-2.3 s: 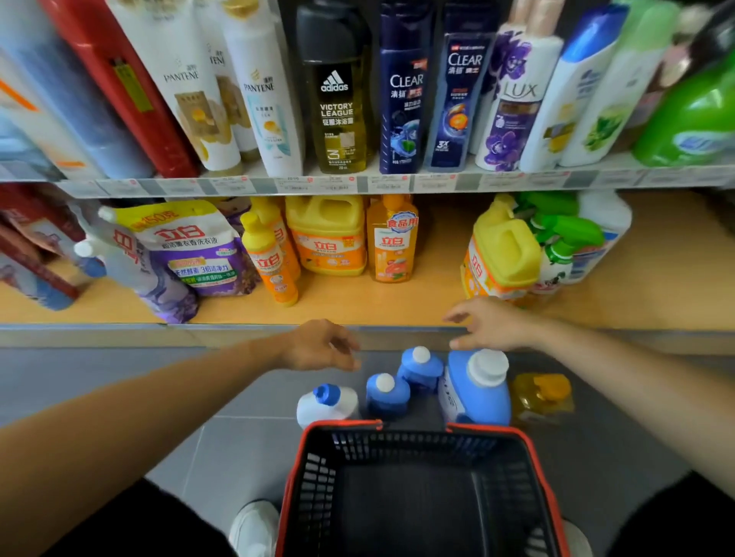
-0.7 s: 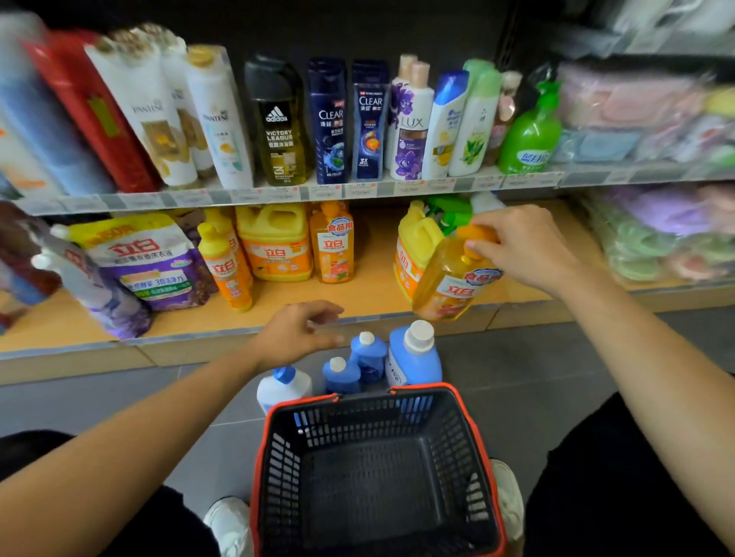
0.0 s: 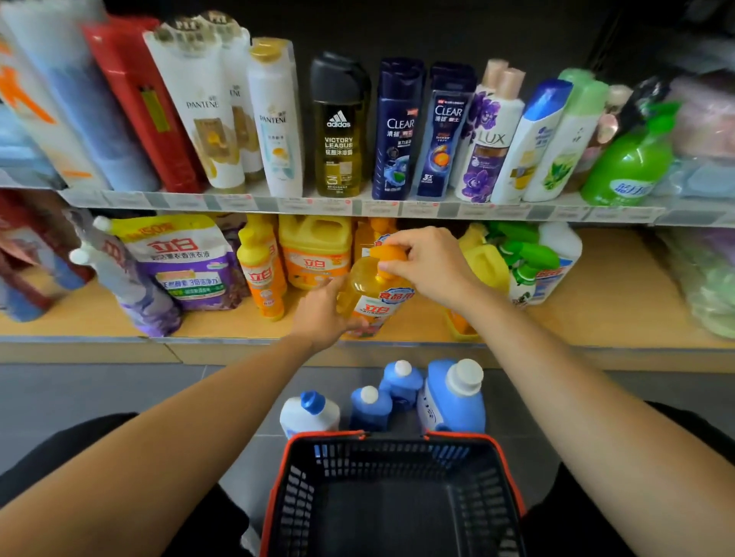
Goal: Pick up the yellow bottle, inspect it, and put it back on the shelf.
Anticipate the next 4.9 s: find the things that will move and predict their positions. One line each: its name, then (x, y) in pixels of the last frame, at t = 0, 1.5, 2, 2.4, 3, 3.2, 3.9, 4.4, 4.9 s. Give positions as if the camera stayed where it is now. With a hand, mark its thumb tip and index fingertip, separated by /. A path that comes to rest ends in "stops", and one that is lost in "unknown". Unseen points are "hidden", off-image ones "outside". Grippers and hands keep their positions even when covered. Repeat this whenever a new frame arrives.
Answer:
orange pump bottle: (374, 292) (382, 268) stops
yellow detergent jug: (482, 270) (467, 281) (462, 301) (360, 293) (306, 291) (308, 292) (319, 284) (315, 270) (315, 270)
left hand: (368, 324)/(350, 275) (410, 307)/(407, 296) (431, 322)/(419, 278) (343, 304)/(333, 259) (297, 309)/(273, 277) (298, 308)/(272, 274) (310, 299)/(309, 245) (327, 300)/(327, 261) (377, 410)/(376, 384)
right hand: (378, 261)/(380, 247) (464, 302)/(483, 280) (480, 321)/(477, 268) (380, 319)/(384, 268) (323, 308)/(334, 262) (328, 309)/(338, 257) (396, 307)/(400, 264) (421, 332)/(422, 295) (440, 400)/(456, 361)

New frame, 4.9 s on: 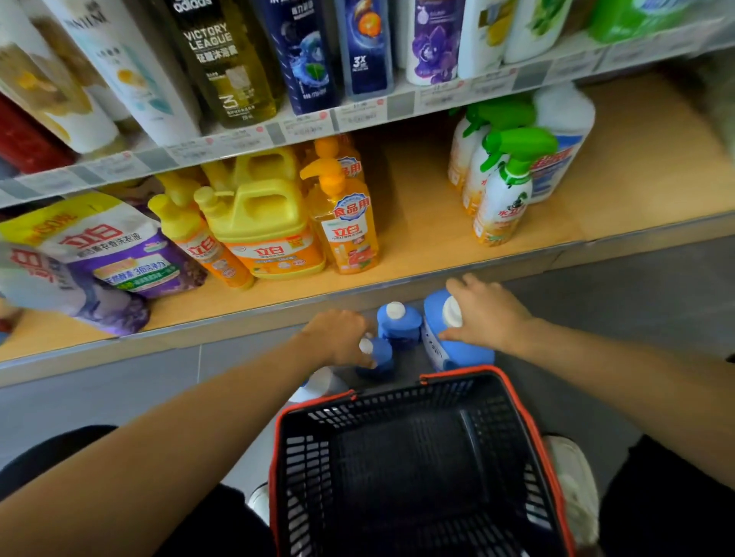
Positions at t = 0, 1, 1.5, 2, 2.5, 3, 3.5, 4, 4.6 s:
large blue detergent jug: (456, 333) (477, 247) (418, 216) (420, 203) (419, 186) (416, 166) stops
small blue bottle: (376, 357) (365, 353) (348, 329) (337, 314) (331, 312) (328, 303) (355, 281) (394, 246) (407, 221)
small blue bottle: (399, 323) (399, 323) (399, 323) (399, 323) (399, 323) (395, 327) (432, 315) (454, 222) (451, 220)
left hand: (373, 363)/(370, 335) (354, 344)/(354, 333) (341, 318)/(342, 307) (334, 302)/(334, 285) (328, 300)/(330, 282) (322, 285)/(325, 269) (349, 262)/(350, 249) (387, 227)/(388, 213) (394, 219)/(408, 176)
right hand: (440, 340)/(453, 293) (494, 224)/(479, 171) (427, 201)/(404, 158) (429, 254)/(448, 223) (411, 220)/(429, 211) (390, 338)/(387, 309) (435, 297)/(426, 285) (461, 203)/(451, 184) (466, 202)/(457, 169)

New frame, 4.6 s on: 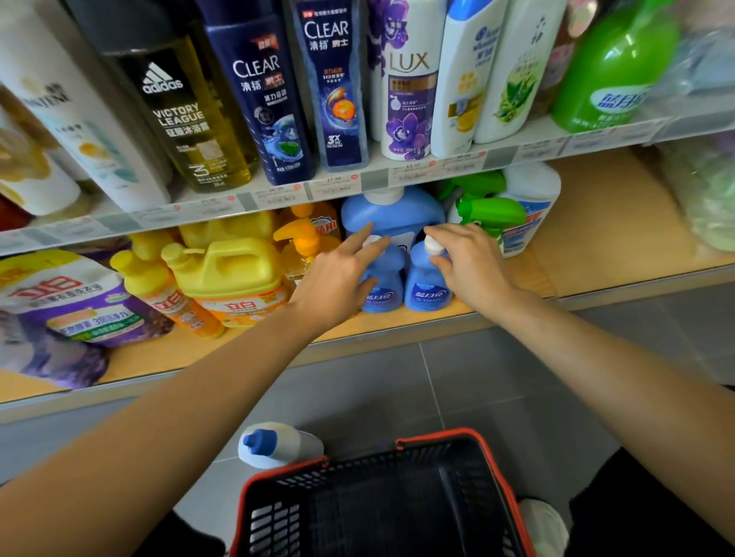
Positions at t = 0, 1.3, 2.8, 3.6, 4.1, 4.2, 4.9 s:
small blue bottle: (382, 279) (373, 266) stops
white bottle with blue cap: (278, 446) (293, 424) (558, 236) (534, 242) (531, 235) (532, 236) (524, 257)
left hand: (369, 280)/(384, 238) (297, 406)/(275, 396) (439, 275)/(444, 230) (433, 280)/(444, 234) (434, 287)/(444, 228) (436, 293)/(445, 226) (246, 368)/(253, 363)
right hand: (441, 264)/(432, 231) (378, 478)/(367, 428) (554, 211)/(600, 200) (542, 253)/(559, 199) (529, 240)/(572, 200) (528, 248)/(572, 197) (374, 346)/(375, 339)

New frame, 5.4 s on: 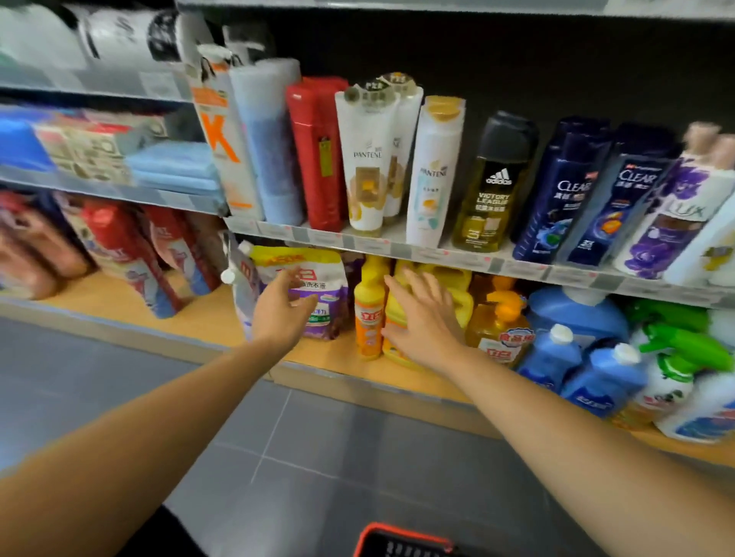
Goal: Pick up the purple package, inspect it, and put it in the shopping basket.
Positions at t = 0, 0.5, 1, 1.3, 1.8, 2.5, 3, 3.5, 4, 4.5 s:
purple pouch with yellow top: (310, 292) (320, 296) (306, 325) (310, 323) (392, 376) (501, 468) (549, 451) (553, 469) (552, 458) (582, 405)
left hand: (314, 294)/(297, 268) (304, 274)/(293, 262) (282, 288)/(277, 288) (256, 282)/(240, 252) (340, 312)/(335, 302) (538, 429)/(534, 407) (620, 422)/(641, 390) (627, 410)/(599, 400) (588, 426)/(592, 363) (507, 451)/(496, 442)
right hand: (382, 326)/(388, 273) (378, 317)/(388, 277) (278, 292)/(280, 282) (311, 286)/(310, 286) (445, 321)/(441, 328) (541, 437)/(535, 408) (618, 408)/(639, 433) (617, 426)/(601, 426) (632, 411)/(620, 424) (730, 386)/(734, 398)

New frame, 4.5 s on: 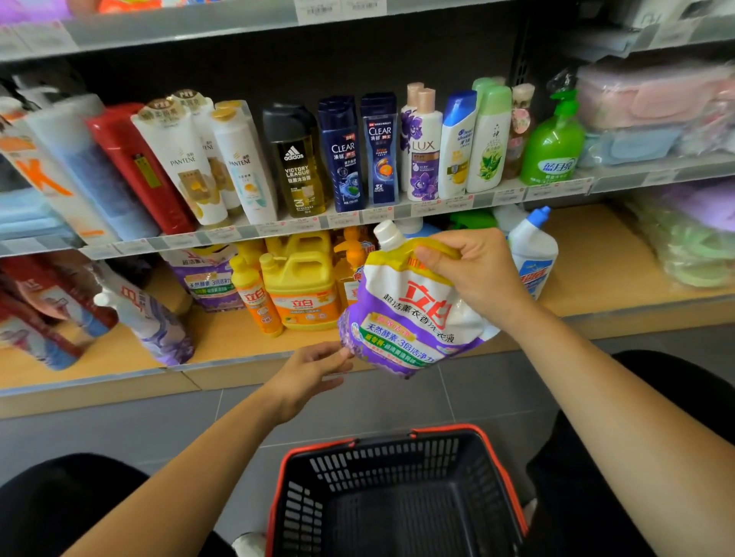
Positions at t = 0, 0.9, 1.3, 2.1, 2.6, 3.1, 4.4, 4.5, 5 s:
purple pouch with yellow top: (416, 306) (343, 382) (393, 371) (401, 351) (366, 389) (372, 388) (390, 377) (401, 365) (420, 315)
left hand: (351, 350)/(355, 351) (353, 330)/(347, 332) (370, 332)/(369, 332) (376, 363)/(383, 358) (355, 357)/(344, 382) (357, 356)/(343, 383) (352, 312)/(371, 323) (354, 336)/(370, 335) (373, 377)/(365, 350)
right hand: (417, 248)/(412, 253) (405, 336)/(403, 316) (384, 337)/(382, 329) (432, 307)/(427, 295) (399, 304)/(403, 314) (405, 338)/(398, 302) (396, 309)/(402, 311) (402, 295)/(409, 297) (435, 262)/(436, 265)

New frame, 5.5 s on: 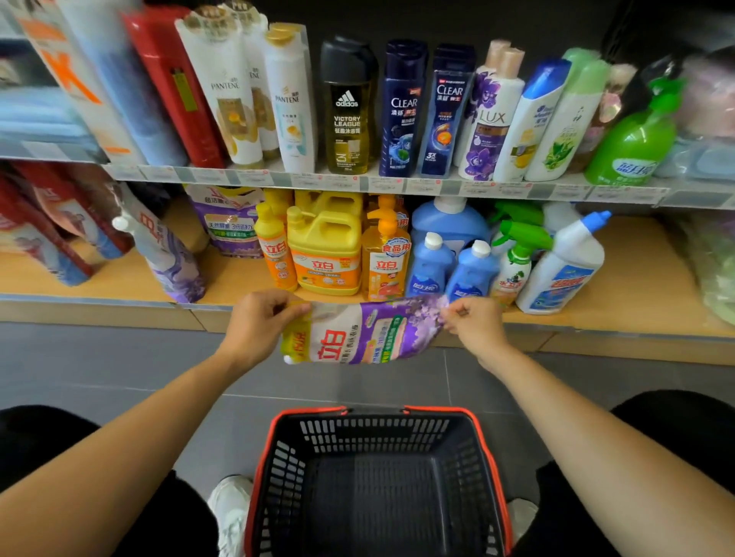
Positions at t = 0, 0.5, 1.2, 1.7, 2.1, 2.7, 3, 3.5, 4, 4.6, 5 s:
purple pouch with yellow top: (362, 331) (238, 352) (243, 350) stops
pale lavender spouted pouch: (160, 248) (160, 248) (153, 237) (138, 271) (157, 286) (395, 397) (425, 408) (428, 428) (423, 416) stops
small white screw cap: (121, 223) (121, 223) (115, 217) (72, 194) (83, 194) (381, 331) (399, 366) (394, 381) (385, 368) (381, 376) (356, 351)
left hand: (306, 306)/(304, 315) (264, 303)/(254, 312) (162, 241)/(138, 253) (97, 233)/(108, 248) (100, 235)/(100, 262) (357, 339)/(357, 358) (385, 342)/(406, 318) (395, 330)/(386, 345) (358, 310)/(381, 319) (380, 336)/(385, 317) (346, 296)/(346, 332)
right hand: (443, 315)/(443, 324) (318, 273)/(321, 231) (307, 275)/(314, 221) (303, 272)/(312, 218) (273, 272)/(290, 223) (414, 341)/(419, 356) (425, 345)/(442, 369) (414, 355)/(439, 383) (417, 345)/(454, 376) (415, 347)/(450, 377) (413, 347)/(433, 382)

